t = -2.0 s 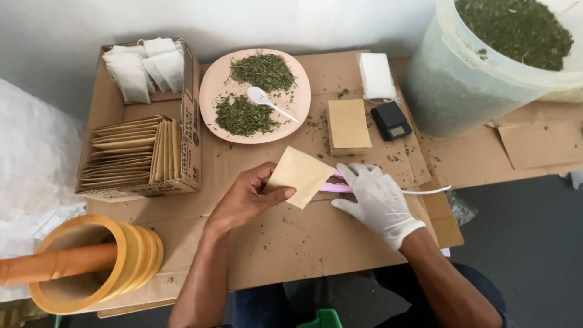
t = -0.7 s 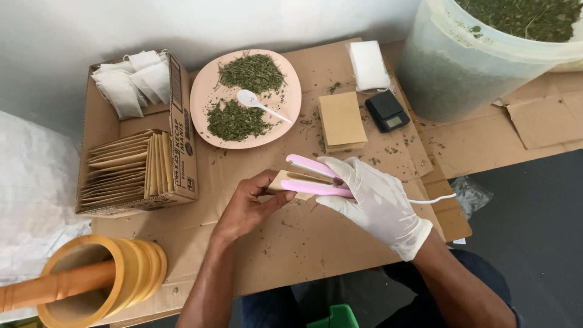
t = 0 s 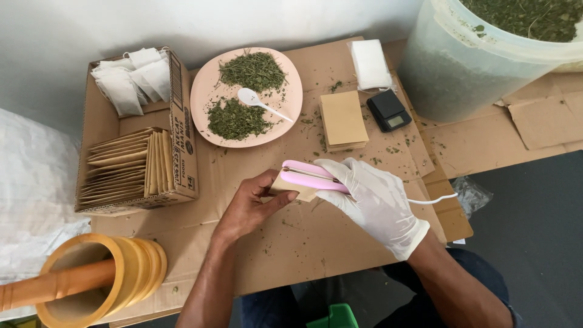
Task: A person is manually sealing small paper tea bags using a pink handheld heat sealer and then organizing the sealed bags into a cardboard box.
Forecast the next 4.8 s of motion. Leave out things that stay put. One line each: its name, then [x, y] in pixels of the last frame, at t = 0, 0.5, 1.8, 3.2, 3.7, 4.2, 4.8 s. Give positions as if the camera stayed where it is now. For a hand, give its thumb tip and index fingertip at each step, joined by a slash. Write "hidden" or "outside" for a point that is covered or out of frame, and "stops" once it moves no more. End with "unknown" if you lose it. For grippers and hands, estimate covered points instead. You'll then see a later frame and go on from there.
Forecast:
brown paper tea packet: [297, 187] [298, 186] [300, 184] [289, 186] [283, 187] [289, 183] [291, 187]
pink handheld heat sealer: [319, 178] [319, 177] [319, 170] [303, 177] [301, 177] [301, 179] [308, 188]
left hand: [295, 198]/[298, 183] [293, 194]/[298, 182] [279, 179]/[300, 166] [269, 183]/[280, 172] [264, 183]/[273, 171] [268, 184]/[275, 171] [266, 187]/[272, 177]
right hand: [323, 190]/[321, 165] [324, 187]/[321, 165] [325, 179]/[322, 157] [310, 186]/[309, 160] [308, 184]/[310, 161] [311, 185]/[309, 169] [317, 185]/[306, 185]

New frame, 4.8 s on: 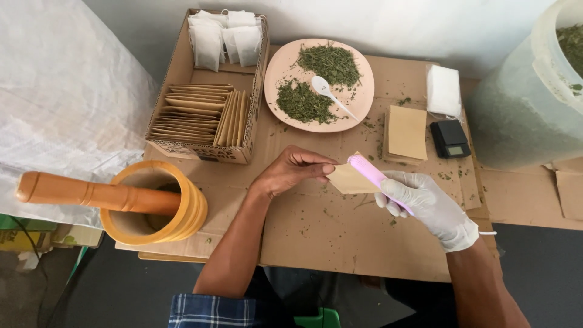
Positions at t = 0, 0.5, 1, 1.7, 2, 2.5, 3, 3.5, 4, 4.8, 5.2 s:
brown paper tea packet: [354, 178] [354, 178] [350, 177] [350, 188] [333, 166] [316, 150] [318, 146] [329, 136] [339, 141] [326, 132] [206, 34]
pink handheld heat sealer: [379, 182] [380, 185] [379, 176] [384, 182] [401, 166] [374, 182] [380, 184] stops
left hand: [331, 171]/[337, 163] [331, 171]/[338, 164] [331, 171]/[339, 162] [334, 184]/[346, 177] [310, 168]/[321, 161] [294, 156]/[300, 147] [293, 155]/[301, 149] [306, 151]/[313, 144] [332, 141]/[333, 112] [283, 119]/[288, 120] [185, 18]/[191, 23]
right hand: [383, 183]/[367, 181] [381, 184]/[367, 179] [381, 179]/[368, 172] [380, 183]/[372, 174] [391, 182]/[396, 157] [366, 196]/[374, 167] [367, 171]/[370, 150] [351, 147]/[355, 141] [369, 142]/[370, 138] [361, 135]/[363, 126] [427, 151]/[421, 144]

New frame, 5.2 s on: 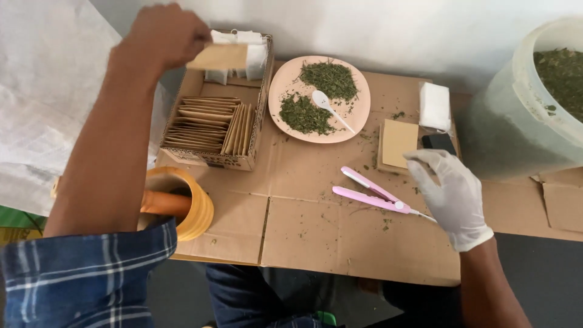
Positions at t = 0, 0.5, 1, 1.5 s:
brown paper tea packet: [219, 56] [218, 87] [219, 94] [217, 102]
left hand: [200, 43]/[205, 46] [203, 76]/[209, 77] [206, 92]/[210, 89] [233, 84]/[233, 82]
right hand: [412, 164]/[407, 157] [405, 174]/[397, 169] [394, 179]/[394, 173] [395, 181]/[390, 175]

